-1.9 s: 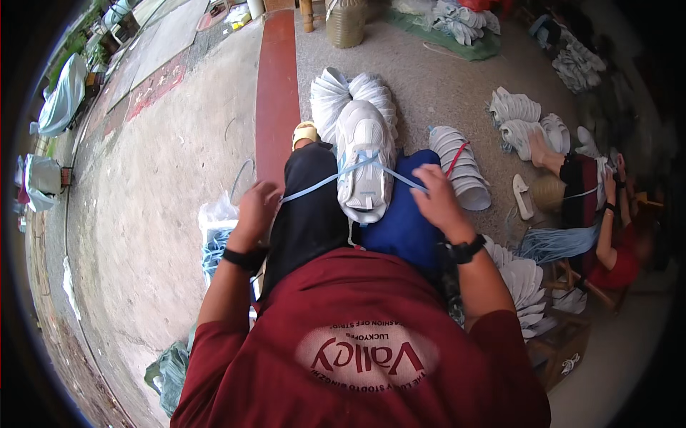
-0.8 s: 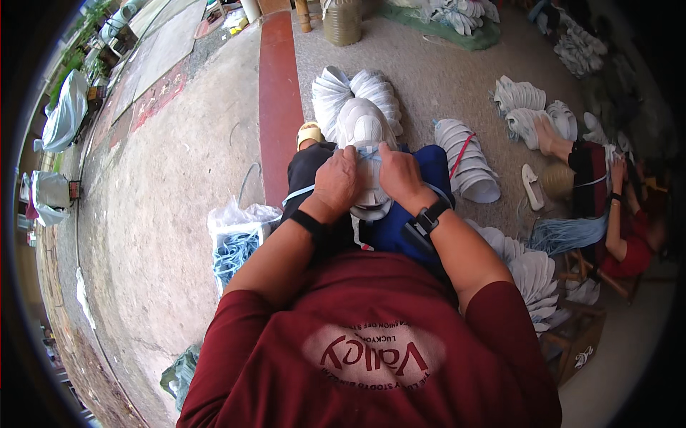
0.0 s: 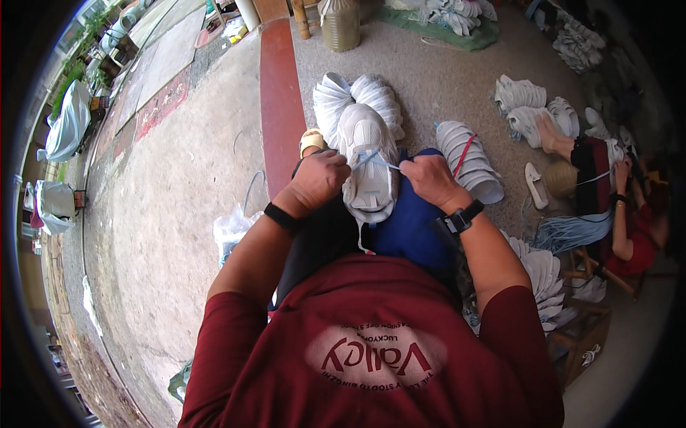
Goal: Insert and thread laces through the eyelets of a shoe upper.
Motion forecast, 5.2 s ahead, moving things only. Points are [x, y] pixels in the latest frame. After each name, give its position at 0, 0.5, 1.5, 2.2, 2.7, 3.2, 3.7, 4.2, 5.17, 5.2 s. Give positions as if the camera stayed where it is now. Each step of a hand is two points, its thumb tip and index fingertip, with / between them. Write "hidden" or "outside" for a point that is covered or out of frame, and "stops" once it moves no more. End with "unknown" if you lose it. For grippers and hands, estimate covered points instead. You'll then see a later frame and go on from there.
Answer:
light blue shoelace: [370, 156] [368, 152] [367, 154] [367, 154] [366, 154] [384, 148] [358, 155] [364, 151] stops
left hand: [342, 177]/[341, 177] [215, 233]/[216, 231] [224, 253]/[224, 265] [345, 165]/[339, 172] [349, 165]/[346, 172] [379, 162]/[375, 160] [350, 192]/[342, 196] [354, 148]/[352, 149] [367, 172]/[360, 171] [367, 171]/[360, 171]
right hand: [409, 168]/[411, 171] [518, 225]/[517, 231] [497, 255]/[501, 262] [389, 146]/[397, 152] [382, 150]/[390, 153] [384, 159]/[386, 161] [378, 159]/[380, 157] [367, 170]/[366, 158] [372, 164]/[368, 161] [371, 163]/[368, 161]

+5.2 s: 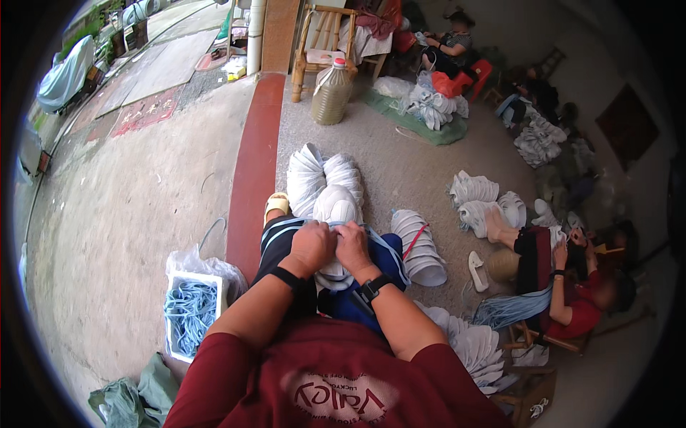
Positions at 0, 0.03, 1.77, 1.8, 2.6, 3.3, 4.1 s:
left hand: [334, 241]/[327, 239] [333, 240]/[327, 239] [313, 241]/[312, 239] [302, 240]/[302, 238] [313, 225]/[307, 218] [335, 217]/[334, 221] [330, 232]/[314, 232]
right hand: [339, 234]/[336, 231] [338, 233]/[335, 231] [413, 267]/[413, 271] [425, 268]/[426, 271] [370, 232]/[371, 224] [363, 230]/[356, 235] [359, 238]/[365, 248]

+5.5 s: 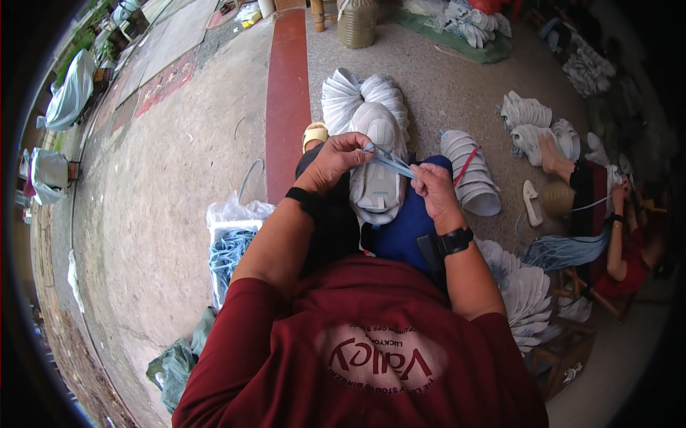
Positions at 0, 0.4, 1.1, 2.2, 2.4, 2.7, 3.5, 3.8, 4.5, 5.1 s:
left hand: [370, 156]/[372, 150] [365, 152]/[363, 155] [369, 168]/[367, 157] [320, 196]/[312, 171] [370, 191]/[368, 160] [368, 159]/[366, 149] [283, 176]/[283, 175] [198, 251]/[198, 253] [229, 227]/[226, 237] [355, 151]/[350, 155]
right hand: [415, 166]/[419, 177] [417, 164]/[420, 173] [484, 192]/[487, 191] [437, 192]/[446, 168] [394, 190]/[399, 160] [399, 164]/[399, 152] [463, 186]/[462, 186] [527, 274]/[525, 280] [496, 268]/[501, 273] [400, 150]/[408, 157]

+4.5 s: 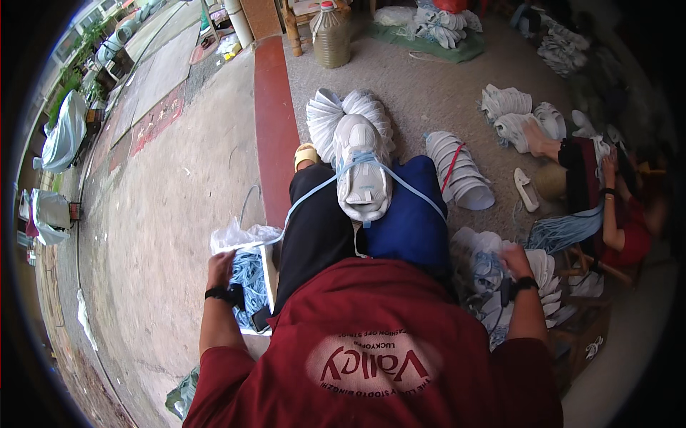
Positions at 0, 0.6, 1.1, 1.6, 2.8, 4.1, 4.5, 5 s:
light blue shoelace: [363, 158] [364, 158] [363, 156] [369, 156] [365, 155] [391, 156] [362, 163] [365, 163]
left hand: [234, 249]/[231, 258] [341, 162]/[337, 165] [343, 158]/[339, 166] [351, 156]/[348, 163] [358, 160]/[352, 165] [375, 161]/[373, 162] [260, 197]/[260, 197] [279, 197]/[277, 192]
right hand: [500, 258]/[506, 263] [385, 155]/[393, 161] [380, 156]/[388, 161] [387, 168]/[390, 166] [369, 166]/[364, 162] [423, 176]/[420, 183] [519, 199]/[520, 206] [451, 179]/[452, 167]

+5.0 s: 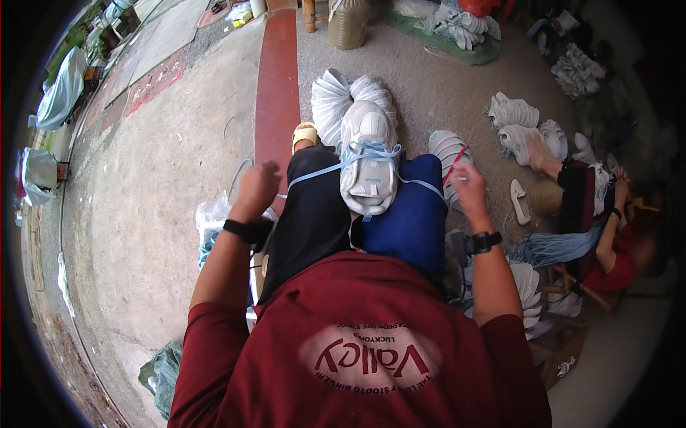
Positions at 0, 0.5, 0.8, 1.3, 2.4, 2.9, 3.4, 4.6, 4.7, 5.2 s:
left hand: [276, 176]/[274, 171] [359, 146]/[357, 149] [356, 141]/[354, 158] [359, 148]/[354, 155] [334, 168]/[329, 167] [267, 173]/[261, 174] [235, 185]/[234, 185] [334, 181]/[335, 188] [347, 173]/[349, 178] [351, 148]/[347, 154]
right hand: [453, 182]/[455, 170] [400, 151]/[397, 149] [404, 147]/[398, 151] [399, 158]/[404, 173] [457, 176]/[463, 175] [464, 185]/[470, 193] [482, 197]/[484, 197] [407, 197]/[415, 200] [396, 170]/[404, 176] [392, 154]/[397, 159]

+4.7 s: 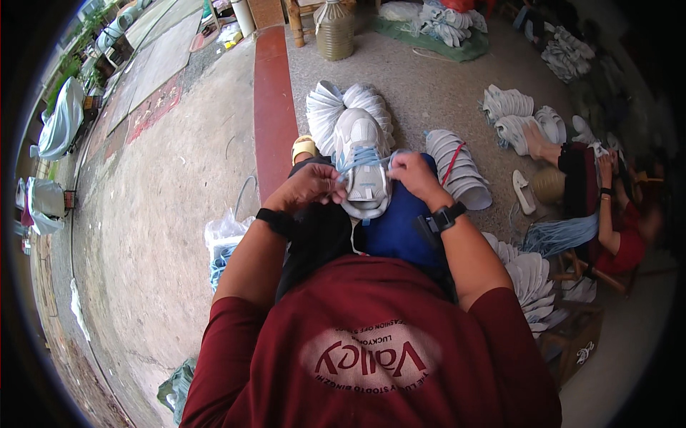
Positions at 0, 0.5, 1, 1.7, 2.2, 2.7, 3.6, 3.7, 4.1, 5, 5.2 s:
light blue shoelace: [366, 158] [366, 155] [366, 155] [360, 159] [361, 155] [378, 156] [369, 161] [369, 161] [368, 157] [381, 159] [384, 158]
left hand: [341, 180]/[344, 185] [342, 156]/[339, 162] [344, 159]/[339, 160] [349, 172]/[344, 172] [342, 170]/[345, 170] [370, 168]/[371, 158] [352, 171]/[348, 173] [353, 171]/[349, 173] [351, 171]/[346, 173] [367, 173]/[369, 168] [372, 154]/[368, 153]
right hand: [389, 172]/[398, 177] [384, 158]/[389, 162] [387, 167]/[387, 164] [359, 171]/[360, 174] [349, 169]/[351, 170] [391, 169]/[395, 170] [396, 175]/[392, 171] [395, 176]/[391, 172] [395, 179]/[392, 176] [401, 171]/[400, 169] [397, 161]/[397, 162]

